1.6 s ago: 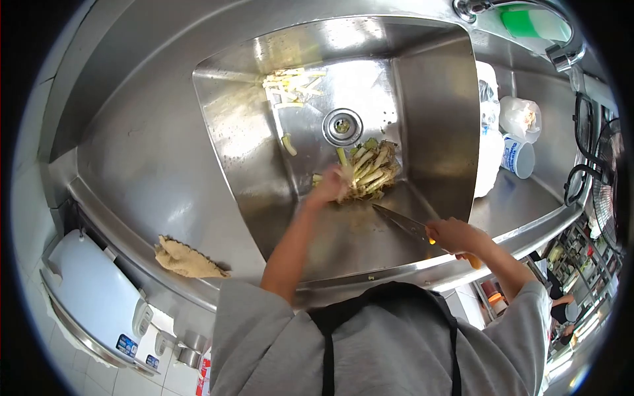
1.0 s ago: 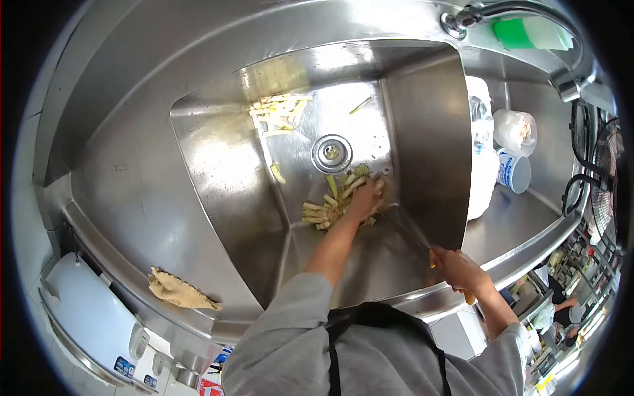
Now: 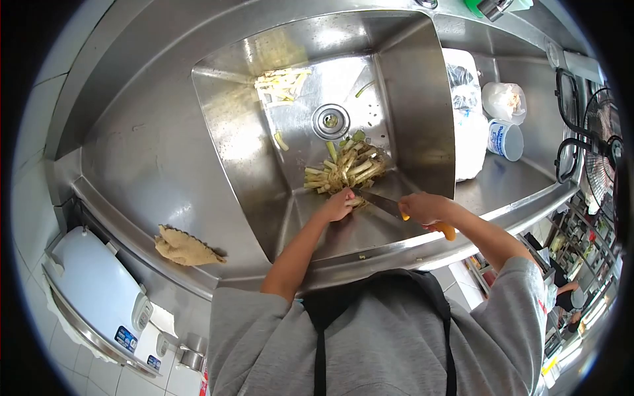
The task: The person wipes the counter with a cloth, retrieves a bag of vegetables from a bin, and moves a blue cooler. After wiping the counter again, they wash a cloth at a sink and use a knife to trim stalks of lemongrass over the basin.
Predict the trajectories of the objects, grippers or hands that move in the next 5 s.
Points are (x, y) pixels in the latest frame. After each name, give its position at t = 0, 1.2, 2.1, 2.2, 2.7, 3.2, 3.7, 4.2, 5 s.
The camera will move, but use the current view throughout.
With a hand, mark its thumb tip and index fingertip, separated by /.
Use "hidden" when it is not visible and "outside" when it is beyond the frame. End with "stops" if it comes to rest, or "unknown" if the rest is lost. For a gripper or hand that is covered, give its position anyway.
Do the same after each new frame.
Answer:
orange-handled knife: (394, 208) (412, 205) (397, 210) (397, 212) (400, 214) (381, 205) (425, 210) (440, 205) (416, 214)
small bunch of lemongrass stalks: hidden (365, 165) (360, 205) (363, 205) (365, 208) (364, 205) hidden hidden hidden
small bunch of lemongrass stalks: hidden hidden hidden hidden hidden hidden hidden (368, 166) (371, 208)
left hand: (350, 206)/(352, 195) (370, 171)/(366, 160) (356, 209)/(355, 201) (360, 208)/(359, 200) (365, 208)/(363, 200) (363, 210)/(363, 200) (327, 129)/(327, 129) (370, 177)/(363, 165) (370, 216)/(365, 200)
right hand: (404, 205)/(408, 214) (426, 211)/(429, 216) (407, 210)/(411, 216) (407, 211)/(410, 217) (410, 211)/(413, 219) (392, 212)/(400, 215) (434, 215)/(436, 220) (439, 209)/(444, 202) (425, 218)/(427, 222)

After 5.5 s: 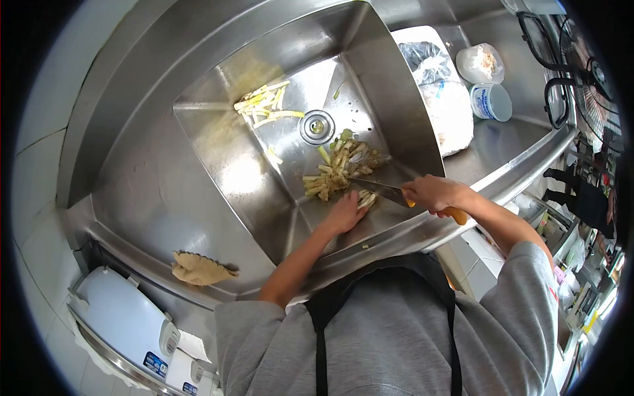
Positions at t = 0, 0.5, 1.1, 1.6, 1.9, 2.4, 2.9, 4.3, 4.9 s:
orange-handled knife: (399, 196) (391, 193) (375, 192) (401, 189) (405, 182) (404, 180) (399, 175) (392, 190) (384, 190)
small bunch of lemongrass stalks: hidden hidden hidden hidden hidden (347, 144) (363, 192) (362, 198) (360, 200)
left hand: (366, 206)/(354, 197) (364, 207)/(358, 194) (362, 209)/(358, 193) (294, 121)/(296, 122) (348, 154)/(339, 151) (349, 149)/(341, 139) (367, 197)/(358, 191) (365, 201)/(356, 196) (363, 205)/(358, 193)
right hand: (409, 192)/(417, 200) (399, 184)/(406, 192) (382, 191)/(383, 196) (413, 190)/(414, 192) (418, 188)/(419, 181) (418, 187)/(421, 184) (410, 177)/(414, 182) (401, 183)/(408, 192) (388, 186)/(393, 191)

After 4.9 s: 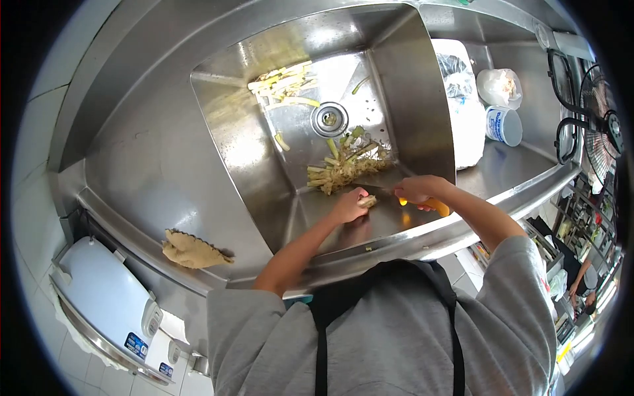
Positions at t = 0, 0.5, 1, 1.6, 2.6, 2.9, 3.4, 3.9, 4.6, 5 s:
orange-handled knife: (394, 195) (424, 194) (429, 189) (429, 189) (402, 192) (396, 206) (394, 204) (380, 200) (422, 190) (418, 189)
small bunch of lemongrass stalks: (367, 201) (284, 108) hidden hidden hidden hidden hidden hidden hidden hidden
small bunch of lemongrass stalks: hidden hidden hidden (332, 169) (363, 201) (362, 200) (366, 203) (364, 205) hidden hidden
left hand: (368, 206)/(365, 193) (274, 98)/(282, 97) (336, 151)/(341, 146) (329, 174)/(331, 161) (360, 209)/(359, 202) (357, 203)/(356, 198) (358, 205)/(360, 200) (358, 209)/(361, 202) (324, 171)/(322, 160) (329, 186)/(321, 175)
right hand: (399, 192)/(402, 198) (432, 194)/(434, 202) (438, 193)/(438, 199) (440, 197)/(440, 205) (408, 197)/(412, 200) (402, 202)/(406, 205) (403, 199)/(408, 206) (387, 202)/(390, 204) (427, 190)/(431, 198) (432, 196)/(430, 198)

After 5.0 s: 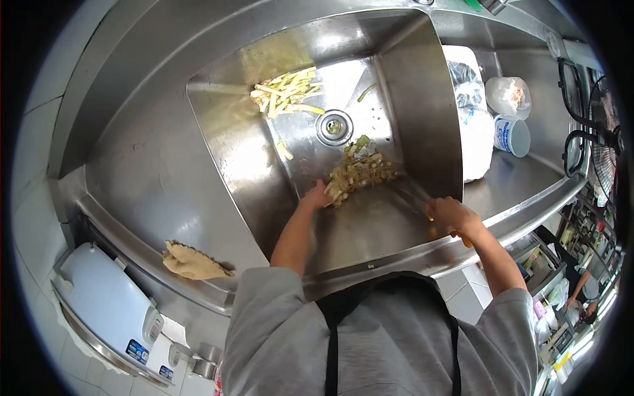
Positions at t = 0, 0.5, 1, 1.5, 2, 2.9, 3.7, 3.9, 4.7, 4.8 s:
orange-handled knife: (424, 206) (409, 210) (420, 219) (417, 213) (430, 211) (400, 217) (418, 210) (419, 208) (401, 207) (401, 209)
small bunch of lemongrass stalks: (329, 189) (370, 206) (372, 213) (371, 213) (382, 219) (384, 217) hidden hidden hidden hidden
small bunch of lemongrass stalks: hidden hidden hidden hidden hidden hidden hidden (341, 176) (368, 205) (369, 204)
left hand: (332, 197)/(324, 185) (366, 217)/(361, 204) (371, 225)/(367, 210) (368, 225)/(365, 209) (380, 228)/(376, 214) (378, 224)/(377, 216) (351, 183)/(358, 178) (353, 187)/(356, 182) (370, 213)/(362, 198) (369, 214)/(362, 200)
right hand: (438, 214)/(435, 215) (416, 213)/(419, 219) (431, 218)/(433, 226) (427, 215)/(429, 221) (442, 213)/(441, 220) (409, 215)/(413, 222) (432, 209)/(434, 219) (432, 211)/(431, 216) (413, 210)/(418, 216) (410, 209)/(416, 213)

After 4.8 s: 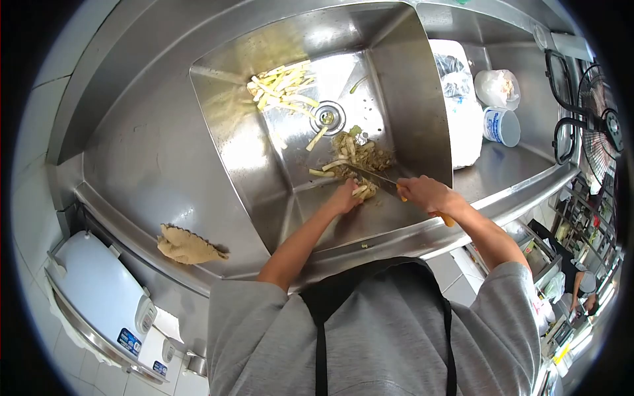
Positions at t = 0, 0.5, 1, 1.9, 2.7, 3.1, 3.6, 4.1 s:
orange-handled knife: (392, 187) (397, 191) (397, 192) (381, 192) (392, 195) (393, 193) (397, 190) (407, 187)
small bunch of lemongrass stalks: (362, 189) (364, 193) (364, 193) (362, 199) (350, 179) (299, 88) hidden hidden
small bunch of lemongrass stalks: hidden hidden hidden hidden hidden hidden (348, 141) (349, 188)
left hand: (362, 198)/(355, 185) (361, 198)/(358, 185) (361, 199)/(358, 184) (360, 199)/(363, 189) (351, 174)/(352, 175) (280, 102)/(298, 98) (339, 138)/(345, 133) (351, 194)/(349, 183)
right hand: (401, 187)/(407, 191) (408, 185)/(416, 196) (406, 186)/(416, 199) (390, 191)/(392, 197) (401, 191)/(406, 199) (402, 190)/(408, 198) (407, 191)/(411, 197) (416, 187)/(420, 194)

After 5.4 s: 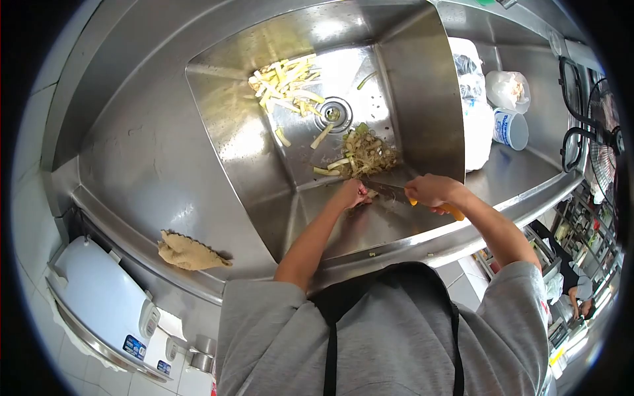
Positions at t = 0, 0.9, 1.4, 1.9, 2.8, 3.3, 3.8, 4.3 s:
orange-handled knife: (402, 194) (393, 199) (407, 202) (413, 198) (401, 205) (399, 208) (399, 207) (387, 199)
small bunch of lemongrass stalks: (332, 168) (332, 168) (332, 168) (332, 167) (362, 205) stops
left hand: (369, 199)/(361, 194) (364, 196)/(361, 187) (322, 135)/(318, 127) (330, 179)/(330, 166) (360, 206)/(353, 198) (362, 206)/(359, 200) stops
right hand: (412, 190)/(418, 198) (402, 195)/(407, 203) (419, 199)/(423, 206) (426, 196)/(427, 203) (412, 204)/(414, 207) (410, 207)/(410, 209) (409, 203)/(414, 209) (404, 197)/(397, 201)

